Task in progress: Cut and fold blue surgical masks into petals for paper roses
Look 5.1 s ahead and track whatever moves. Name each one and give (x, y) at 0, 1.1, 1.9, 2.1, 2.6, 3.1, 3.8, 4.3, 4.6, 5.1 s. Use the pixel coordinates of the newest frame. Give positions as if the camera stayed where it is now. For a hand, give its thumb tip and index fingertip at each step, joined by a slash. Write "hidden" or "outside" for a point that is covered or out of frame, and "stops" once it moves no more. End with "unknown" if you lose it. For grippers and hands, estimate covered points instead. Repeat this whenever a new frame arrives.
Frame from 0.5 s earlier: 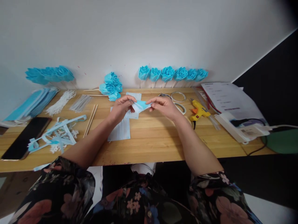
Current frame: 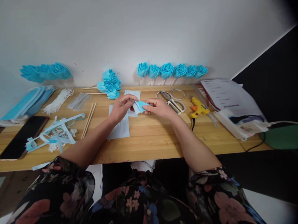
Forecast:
small blue mask fabric piece: (140, 107) (140, 104) (138, 104) (139, 102) (140, 99) (139, 103) (138, 103) (138, 103) (138, 106) (137, 110)
left hand: (136, 100)/(137, 100) (141, 100)/(139, 104) (136, 96)/(133, 103) (137, 96)/(135, 100) (140, 101)/(136, 100) (135, 100)/(134, 97) (139, 102)/(133, 89) (137, 98)/(134, 92) (138, 100)/(137, 95) (139, 103)/(139, 95)
right hand: (142, 107)/(142, 109) (143, 105)/(144, 108) (143, 108)/(138, 99) (144, 104)/(140, 100) (144, 101)/(142, 102) (146, 103)/(141, 101) (145, 103)/(140, 94) (143, 108)/(139, 94) (141, 109)/(135, 97) (139, 113)/(135, 103)

